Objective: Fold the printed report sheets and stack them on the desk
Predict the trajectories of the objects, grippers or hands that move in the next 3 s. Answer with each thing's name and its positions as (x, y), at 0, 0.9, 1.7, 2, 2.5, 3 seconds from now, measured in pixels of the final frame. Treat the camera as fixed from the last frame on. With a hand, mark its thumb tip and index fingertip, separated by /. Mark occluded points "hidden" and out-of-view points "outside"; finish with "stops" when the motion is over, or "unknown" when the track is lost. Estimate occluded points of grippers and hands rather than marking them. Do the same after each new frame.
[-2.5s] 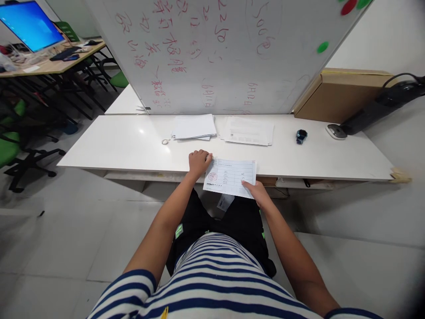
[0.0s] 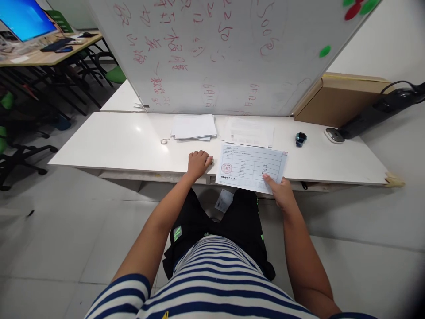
folded report sheet with red stamp: (251, 167) (195, 126) stops
white printed report sheet: (249, 132) (249, 132) (251, 134) (250, 135) (243, 152) (240, 165)
left hand: (211, 157)/(210, 159) (211, 158)/(207, 161) (210, 156)/(207, 157) (209, 155)/(205, 155) (208, 155)/(203, 157) (221, 172)/(222, 161)
right hand: (264, 174)/(264, 171) (208, 127)/(213, 125) (240, 146)/(239, 141) (245, 143)/(244, 144) (244, 157)/(238, 154) (234, 178)/(229, 174)

